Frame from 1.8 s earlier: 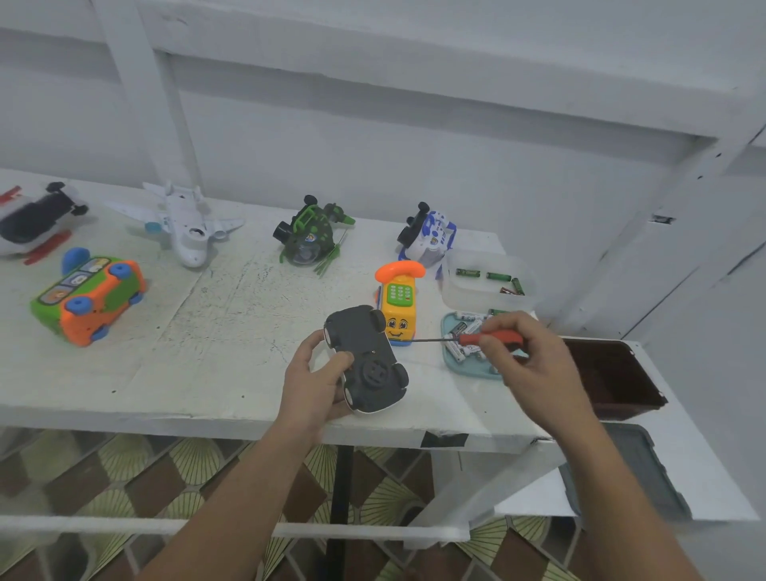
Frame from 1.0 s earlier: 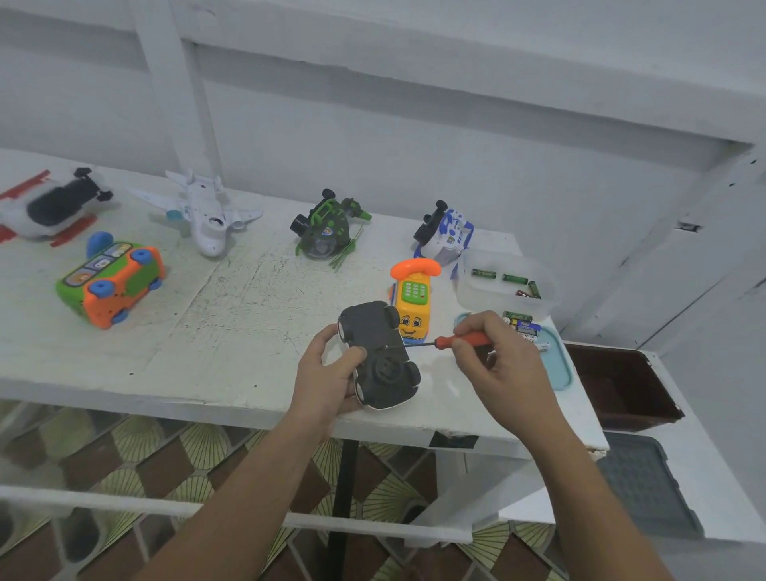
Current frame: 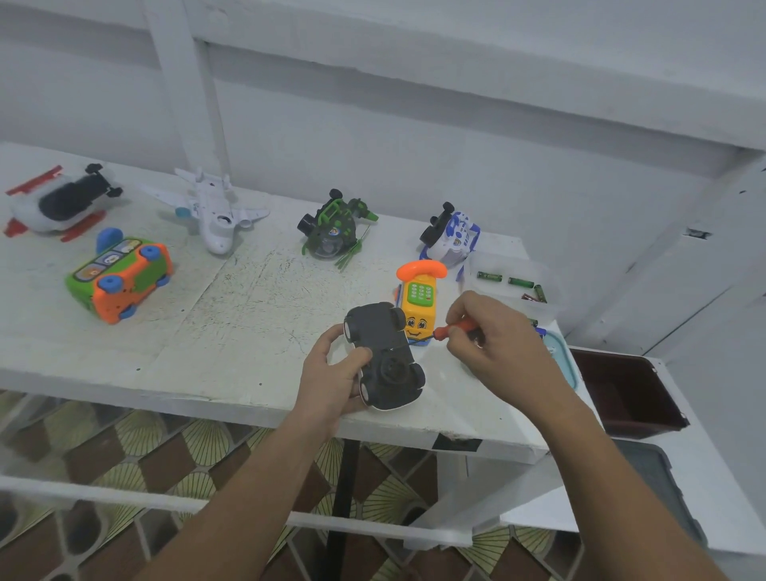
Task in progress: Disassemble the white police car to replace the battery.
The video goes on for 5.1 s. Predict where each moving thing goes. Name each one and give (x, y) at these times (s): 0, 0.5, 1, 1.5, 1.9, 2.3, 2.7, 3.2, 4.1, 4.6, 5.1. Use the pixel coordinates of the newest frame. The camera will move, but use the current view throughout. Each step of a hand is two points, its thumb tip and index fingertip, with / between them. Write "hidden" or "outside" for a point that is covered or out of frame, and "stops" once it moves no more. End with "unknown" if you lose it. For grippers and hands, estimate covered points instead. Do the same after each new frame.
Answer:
white police car: (383, 356) (377, 355) (377, 357) (374, 358) (375, 359) (375, 358) (374, 360) (377, 360) (391, 357) (396, 360) (396, 336)
red-handled screwdriver: (446, 332) (436, 334) (437, 328) (433, 328) (432, 322) (428, 320) (437, 328) (440, 330) (532, 399) stops
right hand: (449, 328)/(450, 329) (441, 330)/(451, 321) (444, 296)/(456, 330) (443, 319)/(463, 322) (434, 273)/(417, 282) (429, 310)/(443, 308) (430, 301)/(453, 319) (439, 297)/(462, 325) (552, 403)/(543, 397) (554, 416)/(557, 389) (383, 358)/(380, 323)

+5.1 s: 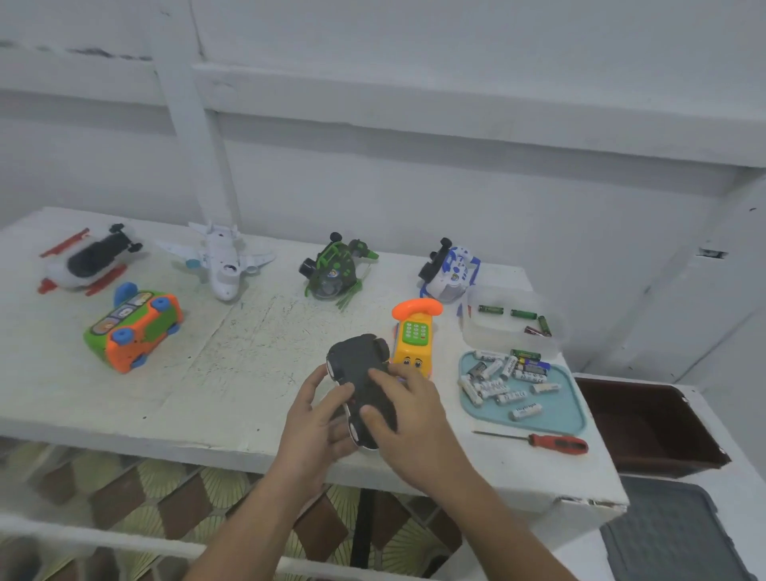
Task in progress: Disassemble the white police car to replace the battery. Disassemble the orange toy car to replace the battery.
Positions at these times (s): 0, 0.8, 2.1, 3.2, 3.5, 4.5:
white police car: (363, 386) (314, 339) (308, 348) stops
orange and green toy car: (133, 329) (133, 329) (133, 329) (120, 307) (207, 301) (379, 392)
green battery cover: hidden hidden hidden hidden (196, 278) (374, 375)
left hand: (352, 386)/(341, 360) (289, 347)/(269, 315) (269, 325)/(266, 310) (83, 312)/(78, 294) (166, 313)/(164, 298) (374, 410)/(363, 361)
right hand: (367, 402)/(367, 365) (321, 352)/(308, 332) (307, 335)/(329, 305) (110, 309)/(122, 267) (189, 298)/(219, 258) (541, 441)/(527, 425)

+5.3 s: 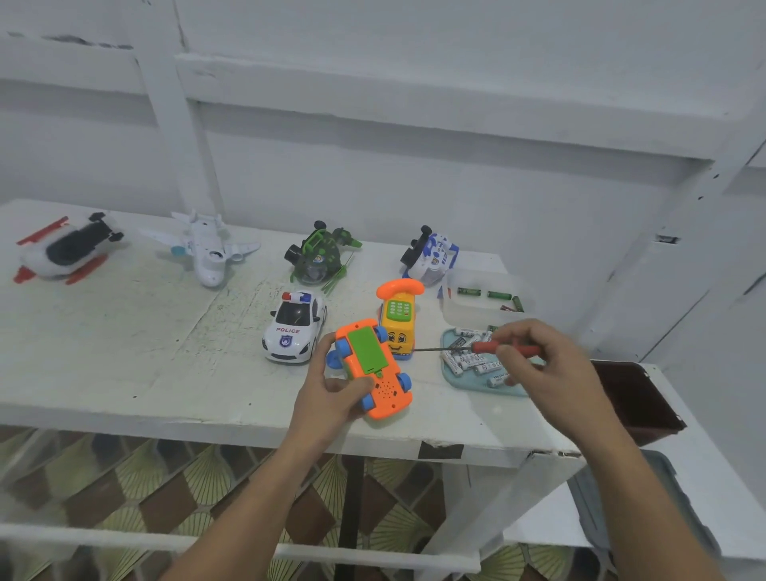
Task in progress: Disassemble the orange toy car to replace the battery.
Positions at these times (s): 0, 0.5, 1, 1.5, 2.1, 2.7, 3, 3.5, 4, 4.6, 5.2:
red-handled screwdriver: (481, 347) (433, 355) (417, 338) (408, 339) (404, 337) (403, 338) (401, 337) (408, 331) (400, 335) (418, 341) (413, 354)
right hand: (499, 348)/(491, 341) (444, 349)/(441, 349) (428, 328)/(434, 334) (428, 328)/(433, 336) (424, 327)/(431, 333) (424, 323)/(427, 333) (423, 323)/(427, 335) (431, 314)/(429, 325) (416, 320)/(424, 328) (428, 325)/(441, 352) (426, 338)/(441, 370)

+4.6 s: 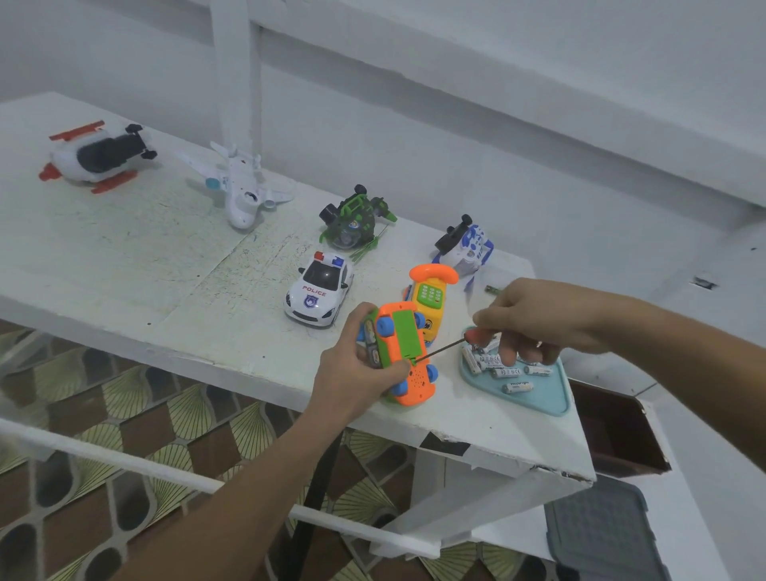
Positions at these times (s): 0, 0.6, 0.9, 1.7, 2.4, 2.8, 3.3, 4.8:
red-handled screwdriver: (474, 335) (468, 349) (462, 341) (447, 332) (447, 333) (423, 341) (447, 338) (450, 392)
left hand: (402, 363)/(380, 306) (401, 359)/(380, 309) (401, 354)/(381, 306) (400, 346)/(371, 301) stops
right hand: (473, 319)/(479, 349) (469, 332)/(477, 368) (463, 326)/(476, 360) (453, 329)/(458, 329) (445, 319)/(479, 331) (473, 324)/(443, 325) (487, 321)/(453, 313) (452, 393)/(429, 369)

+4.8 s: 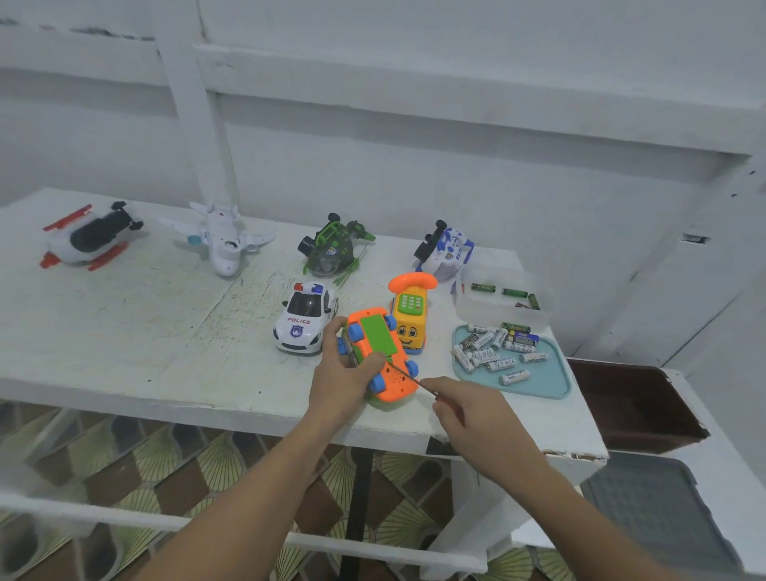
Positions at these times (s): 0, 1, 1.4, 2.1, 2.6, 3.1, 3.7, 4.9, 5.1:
red-handled screwdriver: (436, 393) (457, 356) (414, 336) (416, 333) (473, 350) (468, 368) (532, 295) (572, 190) (572, 194)
orange and green toy car: (381, 356) (378, 355) (378, 357) (383, 358) (381, 354) (379, 349) (426, 309) (524, 259) (524, 258)
green battery cover: (378, 335) (376, 335) (378, 336) (381, 339) (439, 359) (443, 394) (436, 397) stops
red and blue battery: hidden hidden hidden hidden (383, 334) (382, 334) (429, 294) (532, 245) (533, 243)
white battery: hidden hidden hidden hidden (373, 337) (372, 334) (419, 294) hidden hidden
left hand: (384, 355)/(353, 317) (382, 356)/(355, 320) (380, 357)/(355, 317) (381, 360)/(357, 318) (380, 357)/(360, 321) (385, 350)/(356, 317) (423, 320)/(404, 278) (527, 256)/(506, 218) (528, 252)/(512, 216)
right hand: (438, 394)/(412, 375) (432, 359)/(434, 373) (397, 343)/(402, 356) (398, 352)/(402, 354) (457, 369)/(462, 369) (456, 374)/(471, 384) (537, 297)/(527, 288) (573, 182)/(574, 188) (574, 188)/(574, 193)

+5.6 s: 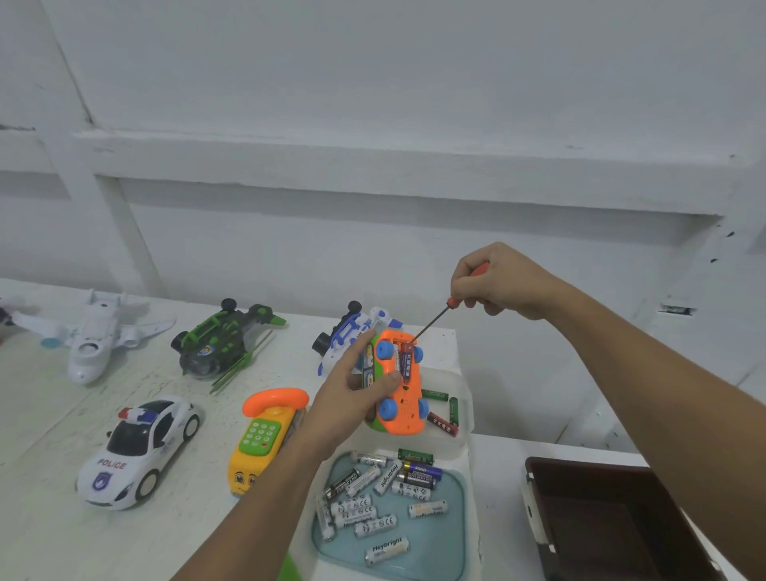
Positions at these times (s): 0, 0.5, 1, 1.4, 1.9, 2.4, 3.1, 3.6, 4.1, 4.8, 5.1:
red-handled screwdriver: (455, 301) (477, 320) (441, 298) (428, 311) (423, 335) (407, 392) (441, 326) (464, 334) (448, 485) outside outside
orange and green toy car: (397, 382) (392, 378) (389, 369) (384, 365) (382, 364) (371, 356) (382, 365) (374, 359) (318, 417) (162, 563) (157, 555)
red and blue battery: (407, 363) (419, 397) (431, 431) (431, 431) (431, 431) (431, 431) (431, 431) (431, 431) (431, 431) hidden hidden
white battery: hidden hidden (382, 350) (374, 347) (370, 347) (358, 340) (400, 375) hidden hidden hidden hidden
left hand: (397, 373)/(385, 328) (392, 366)/(380, 330) (381, 361)/(368, 320) (371, 356)/(364, 322) (368, 355)/(363, 322) (357, 348)/(357, 331) (381, 363)/(362, 316) (370, 358)/(349, 318) (302, 422)/(289, 373) (151, 559)/(139, 505) (150, 556)/(135, 503)
right hand: (456, 295)/(456, 302) (480, 310)/(480, 319) (444, 290)/(442, 299) (430, 303)/(428, 310) (422, 332)/(426, 336) (413, 410)/(411, 398) (448, 326)/(441, 325) (473, 325)/(469, 332) (454, 498)/(461, 495) outside (357, 505)/(340, 496)

